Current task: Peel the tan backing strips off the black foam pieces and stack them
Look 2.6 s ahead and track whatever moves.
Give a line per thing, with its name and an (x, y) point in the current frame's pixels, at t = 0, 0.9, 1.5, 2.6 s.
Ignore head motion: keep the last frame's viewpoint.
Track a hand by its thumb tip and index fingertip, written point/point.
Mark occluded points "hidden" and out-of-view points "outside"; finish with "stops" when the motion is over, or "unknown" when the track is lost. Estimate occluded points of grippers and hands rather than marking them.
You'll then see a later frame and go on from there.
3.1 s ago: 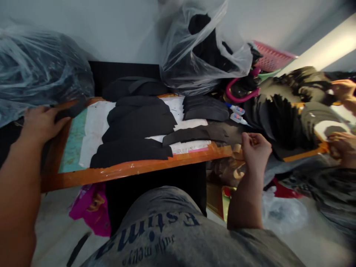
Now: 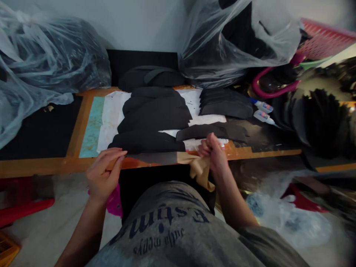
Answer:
black foam strip: (159, 158) (144, 148) (145, 146) (151, 146)
bunch of tan backing papers: (199, 169) (178, 166) (175, 162) (193, 166)
left hand: (124, 158)/(127, 153) (122, 150)/(120, 144) (124, 149)/(123, 142) (128, 154)/(122, 145)
right hand: (209, 133)/(207, 144) (168, 151)/(171, 154) (168, 147)/(172, 151) (181, 153)/(185, 148)

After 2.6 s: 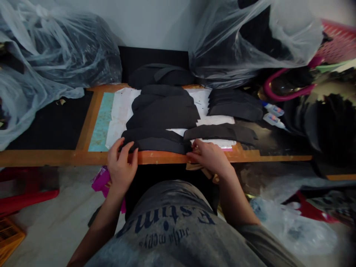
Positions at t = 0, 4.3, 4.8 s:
left hand: (136, 150)/(131, 141) outside (1, 79)/outside

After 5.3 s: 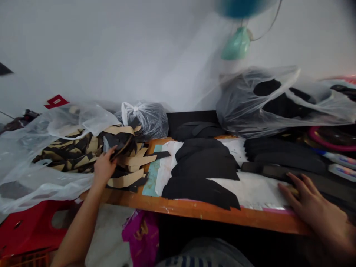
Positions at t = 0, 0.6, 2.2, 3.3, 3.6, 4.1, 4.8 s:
bunch of tan backing papers: hidden outside (278, 207) (253, 250) (245, 239) (235, 252) (235, 260)
handful of tan-backed foam strips: (120, 141) (141, 149) (141, 159) stops
black foam strip: hidden hidden (146, 180) (210, 203) (214, 209) (217, 232) (221, 223)
left hand: (117, 156)/(114, 146) (141, 160)/(140, 153) (155, 175)/(152, 163) (210, 216)/(213, 215) (210, 219)/(214, 217) (213, 216)/(221, 211) (215, 212)/(218, 210)

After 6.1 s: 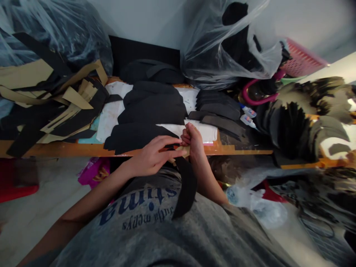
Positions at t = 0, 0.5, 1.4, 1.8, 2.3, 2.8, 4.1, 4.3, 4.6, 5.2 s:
bunch of tan backing papers: (181, 154) (197, 157) (176, 169) (176, 168) (177, 170) (177, 168) (203, 157) (201, 158) (199, 160) (154, 165)
black foam strip: (187, 185) (103, 175) (147, 141) (147, 141) (147, 141) (140, 143) (178, 135) (193, 132) (216, 127) (216, 127)
black foam strip: hidden hidden hidden hidden hidden hidden hidden (77, 124) (75, 125) (107, 111)
left hand: (168, 156)/(186, 153) (130, 140)/(130, 139) (131, 143)/(136, 136) (133, 142)/(138, 135) (133, 144)/(128, 128) (120, 150)/(104, 137) (78, 140)/(61, 127) (77, 131)/(65, 122) (71, 127)/(70, 122) (106, 129)/(102, 127)
right hand: (188, 122)/(190, 131) (204, 126)/(203, 132) (164, 141)/(167, 143) (165, 141)/(167, 142) (165, 140)/(169, 140) (165, 140)/(170, 140) (199, 133)/(203, 132) unknown

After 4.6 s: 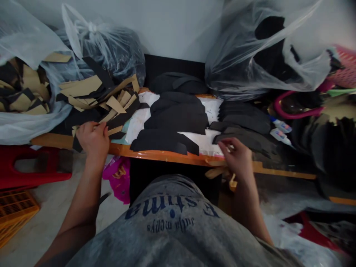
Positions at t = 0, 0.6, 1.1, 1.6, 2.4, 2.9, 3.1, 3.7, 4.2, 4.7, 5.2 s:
bunch of tan backing papers: (220, 174) (174, 172) (169, 163) (178, 168) (191, 178) (200, 177) (196, 177) (194, 173) (189, 171) stops
black foam strip: (111, 128) (137, 117) (159, 112) (164, 125) (160, 149) (172, 157) (172, 156) (164, 147) (163, 144) stops
left hand: (109, 128)/(108, 125) (135, 133)/(131, 131) (150, 137)/(150, 123) (145, 129)/(152, 119) (135, 148)/(133, 148) (159, 156)/(166, 154) (164, 159)/(174, 154) (145, 153)/(140, 144) (142, 145)/(141, 140) stops
right hand: (221, 143)/(222, 143) (148, 144)/(149, 147) (158, 134)/(159, 141) (168, 142)/(173, 148) (196, 146)/(198, 150) (183, 163)/(183, 157) (177, 158)/(180, 161) (188, 149)/(190, 152) (183, 147)/(187, 150) stops

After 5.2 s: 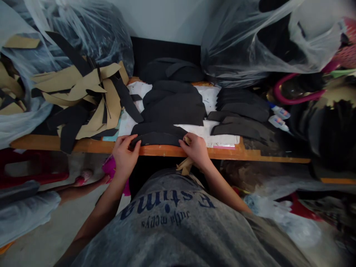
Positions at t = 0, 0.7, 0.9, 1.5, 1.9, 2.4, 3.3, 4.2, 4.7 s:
bunch of tan backing papers: (186, 165) (187, 165) (188, 164) (188, 165) (189, 166) (194, 166) (254, 172) (195, 178) (193, 163)
black foam strip: (159, 138) (155, 140) (157, 140) (157, 141) (157, 140) (160, 140) (246, 129) (252, 128) (252, 128)
black foam strip: hidden hidden hidden hidden hidden hidden (132, 107) (172, 153) (169, 143)
left hand: (139, 141)/(136, 135) (131, 143)/(132, 138) (131, 143)/(133, 138) (131, 143)/(132, 139) (135, 143)/(128, 137) (162, 151)/(164, 137) (129, 125)/(127, 117) (173, 167)/(186, 168) (146, 148)/(145, 148)
right hand: (181, 140)/(183, 142) (181, 140)/(184, 142) (181, 139)/(185, 142) (180, 138)/(185, 142) (181, 141)/(186, 142) (178, 143)/(184, 138) (261, 134)/(264, 131) (182, 168)/(187, 166) (205, 130)/(200, 136)

